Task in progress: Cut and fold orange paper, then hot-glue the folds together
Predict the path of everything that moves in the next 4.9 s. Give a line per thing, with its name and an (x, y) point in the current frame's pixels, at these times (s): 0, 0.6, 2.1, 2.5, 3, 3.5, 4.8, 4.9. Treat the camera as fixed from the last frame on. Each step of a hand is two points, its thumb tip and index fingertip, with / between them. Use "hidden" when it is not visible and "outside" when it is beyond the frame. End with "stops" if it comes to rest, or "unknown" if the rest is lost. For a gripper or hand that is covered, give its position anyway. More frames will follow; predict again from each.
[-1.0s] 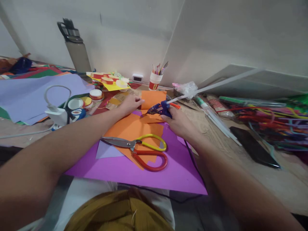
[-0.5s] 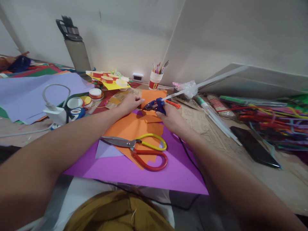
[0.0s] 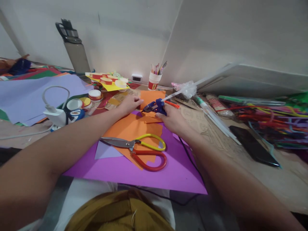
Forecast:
blue hot glue gun: (157, 106) (157, 106) (158, 106) (157, 106) (155, 106) (153, 104) (164, 104) (167, 104)
left hand: (143, 101)/(139, 107) (143, 101)/(139, 107) (161, 86)/(162, 88) (147, 101)/(142, 104) (142, 98)/(138, 101) stops
right hand: (157, 113)/(155, 110) (158, 113)/(156, 110) (158, 114)/(157, 111) (157, 114)/(156, 110) (155, 112)/(154, 108) (153, 111)/(152, 106) (164, 111)/(164, 109) (166, 110)/(166, 108)

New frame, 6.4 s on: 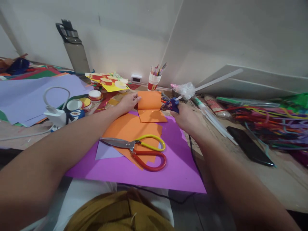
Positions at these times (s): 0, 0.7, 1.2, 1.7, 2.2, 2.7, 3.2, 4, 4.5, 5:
blue hot glue gun: (171, 105) (172, 105) (173, 105) (173, 105) (171, 105) (168, 106) (169, 106) (163, 108) (161, 109) (160, 108)
right hand: (171, 111)/(172, 109) (172, 111)/(174, 109) (173, 111)/(173, 108) (173, 111)/(173, 108) (169, 111)/(169, 109) (168, 112)/(167, 112) (168, 112)/(168, 109) (164, 115)/(163, 113) (161, 116)/(160, 112) (160, 114)/(160, 111)

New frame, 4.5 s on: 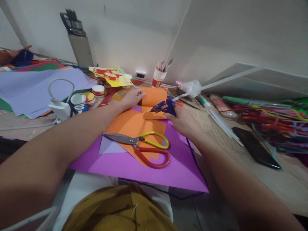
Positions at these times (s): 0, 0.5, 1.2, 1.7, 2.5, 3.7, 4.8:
blue hot glue gun: (165, 106) (164, 105) (159, 103) (159, 103) (164, 105) (178, 103) (180, 102)
right hand: (165, 112)/(164, 109) (164, 111)/(164, 108) (159, 110)/(158, 107) (159, 110)/(158, 107) (164, 111)/(162, 109) (176, 109)/(176, 107) (179, 109)/(179, 107)

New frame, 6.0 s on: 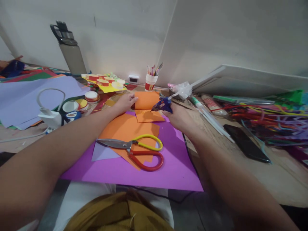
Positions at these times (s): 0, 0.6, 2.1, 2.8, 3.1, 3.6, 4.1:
blue hot glue gun: (163, 105) (165, 106) (171, 104) (171, 105) (168, 106) (170, 105) (168, 107)
right hand: (163, 110)/(163, 108) (164, 112)/(162, 110) (171, 111)/(171, 109) (170, 111)/(170, 109) (169, 112)/(169, 112) (169, 111)/(169, 109) (167, 113)/(167, 111)

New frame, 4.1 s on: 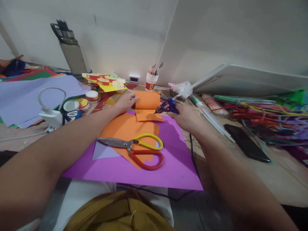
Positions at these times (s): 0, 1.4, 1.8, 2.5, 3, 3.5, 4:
blue hot glue gun: (168, 106) (202, 114) (202, 118) stops
left hand: (138, 98)/(137, 102) (142, 106)/(143, 105) (144, 108)/(143, 111) (143, 120)/(147, 108) (144, 125)/(146, 106) (145, 115)/(150, 107) (146, 117)/(150, 108)
right hand: (168, 112)/(168, 111) (201, 115)/(201, 122) (173, 99)/(168, 103) (151, 119)/(151, 111) (144, 121)/(145, 112) (149, 119)/(148, 110) (145, 154)/(136, 145)

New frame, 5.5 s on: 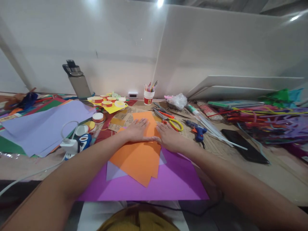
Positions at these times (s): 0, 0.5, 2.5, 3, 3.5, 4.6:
blue hot glue gun: (198, 130) (198, 130) (198, 130) (198, 128) (200, 128) (158, 116)
folded orange paper strip: (147, 124) (147, 123) (146, 123) (145, 121) (144, 120) (141, 118)
left hand: (154, 139)/(149, 123) (155, 139)/(152, 123) (147, 129)/(148, 129) (145, 129)/(145, 129) (144, 125)/(145, 126) (143, 118)/(142, 121)
right hand: (151, 136)/(154, 128) (153, 137)/(154, 125) (161, 123)/(159, 124) (195, 133)/(201, 141) (203, 130)/(205, 132) (160, 122)/(159, 121)

